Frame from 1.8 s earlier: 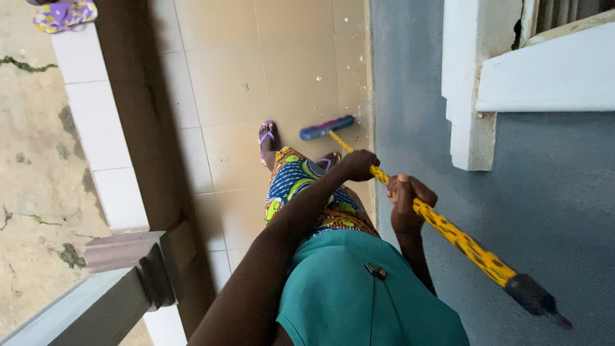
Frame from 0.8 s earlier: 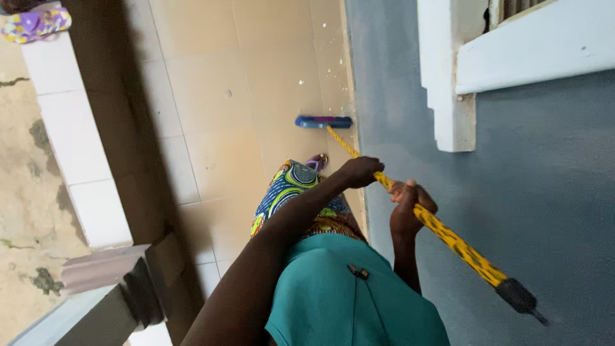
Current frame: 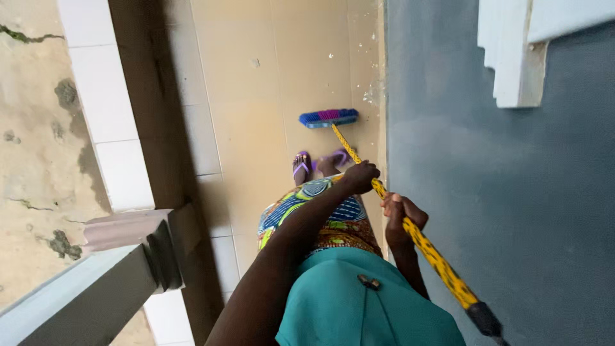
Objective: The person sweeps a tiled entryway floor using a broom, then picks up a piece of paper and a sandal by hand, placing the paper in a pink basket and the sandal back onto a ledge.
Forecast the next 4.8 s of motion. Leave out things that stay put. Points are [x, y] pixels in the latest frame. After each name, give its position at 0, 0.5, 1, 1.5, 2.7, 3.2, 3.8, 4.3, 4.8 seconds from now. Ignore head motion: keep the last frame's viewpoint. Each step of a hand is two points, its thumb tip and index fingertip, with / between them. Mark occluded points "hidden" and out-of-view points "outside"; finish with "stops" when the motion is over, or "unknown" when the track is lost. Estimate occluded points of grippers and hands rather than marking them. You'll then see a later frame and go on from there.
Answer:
broom with yellow patterned handle and blue head: [378, 186] [399, 181] [429, 219] [428, 200] [417, 225] [395, 185] [396, 188] [357, 178] [339, 161]
left hand: [375, 183]/[373, 176] [392, 178]/[389, 162] [415, 215]/[417, 207] [414, 195]/[416, 177] [413, 224]/[408, 217] [385, 177]/[388, 169] [393, 186]/[388, 182] [356, 172]/[353, 167] [345, 156]/[340, 151]
right hand: [397, 196]/[389, 211] [422, 196]/[411, 204] [469, 238]/[457, 249] [462, 222]/[451, 228] [450, 234]/[449, 254] [416, 204]/[409, 209] [427, 207]/[419, 218] [373, 192]/[374, 209] [354, 186]/[348, 186]

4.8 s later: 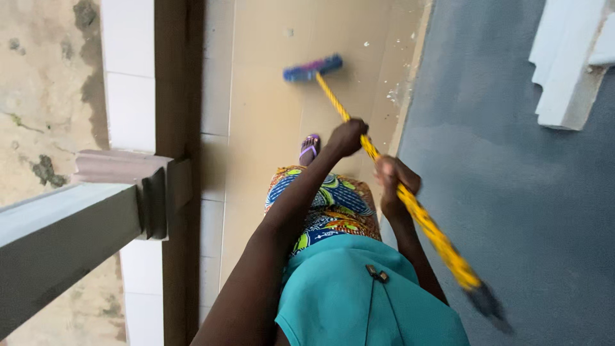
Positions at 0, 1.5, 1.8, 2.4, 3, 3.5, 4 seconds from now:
broom with yellow patterned handle and blue head: [368, 145] [293, 178] [242, 129] [232, 157] [206, 122] [200, 120] [175, 126]
left hand: [369, 145]/[365, 139] [311, 176]/[309, 170] [273, 129]/[269, 126] [261, 167]/[257, 164] [236, 124]/[230, 119] [234, 118]/[231, 119] [207, 121]/[202, 121]
right hand: [390, 166]/[381, 167] [278, 188]/[279, 198] [209, 143]/[214, 153] [197, 150]/[208, 170] [165, 129]/[172, 137] [163, 133]/[168, 137] [135, 139]/[148, 148]

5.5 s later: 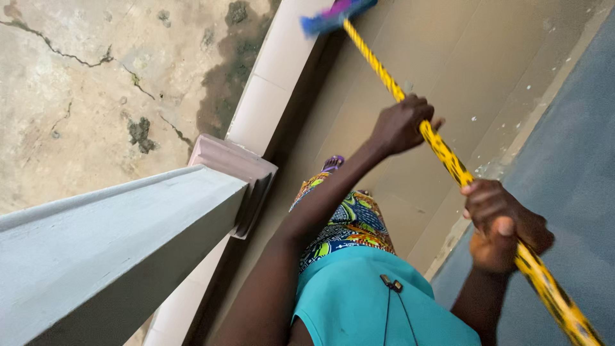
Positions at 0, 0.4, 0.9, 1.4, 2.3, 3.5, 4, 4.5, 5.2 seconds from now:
broom with yellow patterned handle and blue head: [429, 135] [362, 123] [389, 173] [347, 182] [348, 177] [321, 143] [309, 160] [323, 170] [333, 158]
left hand: [441, 123]/[423, 124] [370, 109]/[359, 108] [396, 153]/[383, 158] [346, 150]/[340, 159] [352, 137]/[343, 149] [327, 120]/[322, 126] [314, 134]/[311, 145] [324, 134]/[320, 140] [341, 145]/[337, 147]
right hand: [507, 220]/[488, 233] [391, 167]/[394, 177] [542, 243]/[528, 263] [405, 250]/[423, 243] [444, 270]/[440, 260] [389, 218]/[398, 215] [336, 204]/[338, 201] [357, 203]/[364, 213] [385, 185]/[392, 199]

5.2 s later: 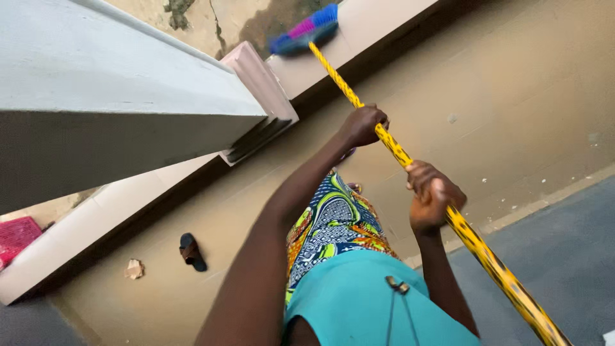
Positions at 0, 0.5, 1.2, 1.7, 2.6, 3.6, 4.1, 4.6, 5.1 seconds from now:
broom with yellow patterned handle and blue head: [383, 134] [392, 127] [386, 119] [380, 109] [375, 114] [398, 103] [381, 117] [389, 134] [445, 156]
left hand: [387, 129]/[382, 128] [394, 117]/[386, 117] [388, 111]/[382, 111] [379, 98]/[371, 102] [375, 88]/[365, 98] [408, 84]/[392, 92] [389, 97]/[378, 108] [390, 118]/[385, 120] [435, 151]/[435, 151]
right hand: [438, 182]/[429, 199] [452, 195]/[434, 199] [441, 167]/[430, 181] [434, 176]/[421, 185] [429, 190]/[417, 196] [490, 195]/[467, 207] [457, 197]/[440, 206] [459, 186]/[441, 199] [569, 239]/[534, 248]

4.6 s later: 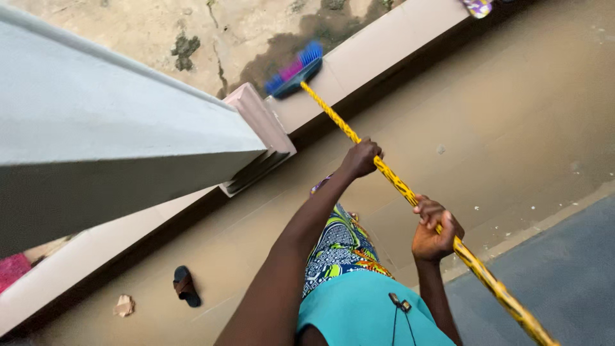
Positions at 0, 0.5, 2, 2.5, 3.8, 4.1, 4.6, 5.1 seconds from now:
broom with yellow patterned handle and blue head: [381, 166] [434, 186] [466, 220] [457, 215] [461, 228] [436, 241] [350, 272] [200, 337]
left hand: [382, 151]/[377, 152] [425, 181]/[424, 181] [323, 134]/[324, 131] [317, 151]/[316, 147] [290, 155]/[295, 159] [272, 192]/[277, 194] [235, 281]/[241, 281] outside
right hand: [448, 215]/[432, 227] [554, 264]/[523, 273] [545, 233]/[529, 248] [549, 232]/[536, 249] [548, 246]/[532, 266] [500, 246]/[491, 262] [373, 258]/[369, 270] [199, 326]/[201, 330]

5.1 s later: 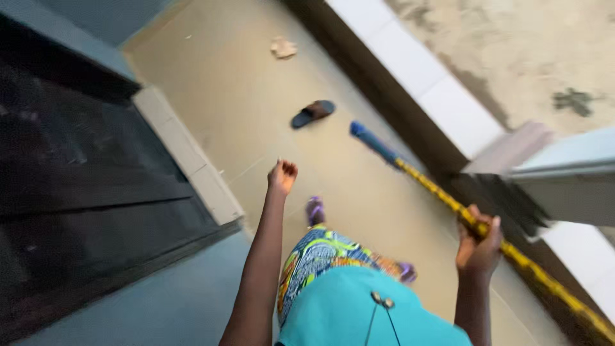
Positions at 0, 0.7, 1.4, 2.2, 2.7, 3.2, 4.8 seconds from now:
broom with yellow patterned handle and blue head: [458, 209] [384, 47] outside outside outside outside [274, 29]
left hand: [279, 152]/[286, 159] [233, 54]/[238, 59] outside outside outside outside [269, 32]/[273, 34]
right hand: [499, 219]/[482, 216] [415, 46]/[403, 51] outside outside outside outside [254, 19]/[252, 15]

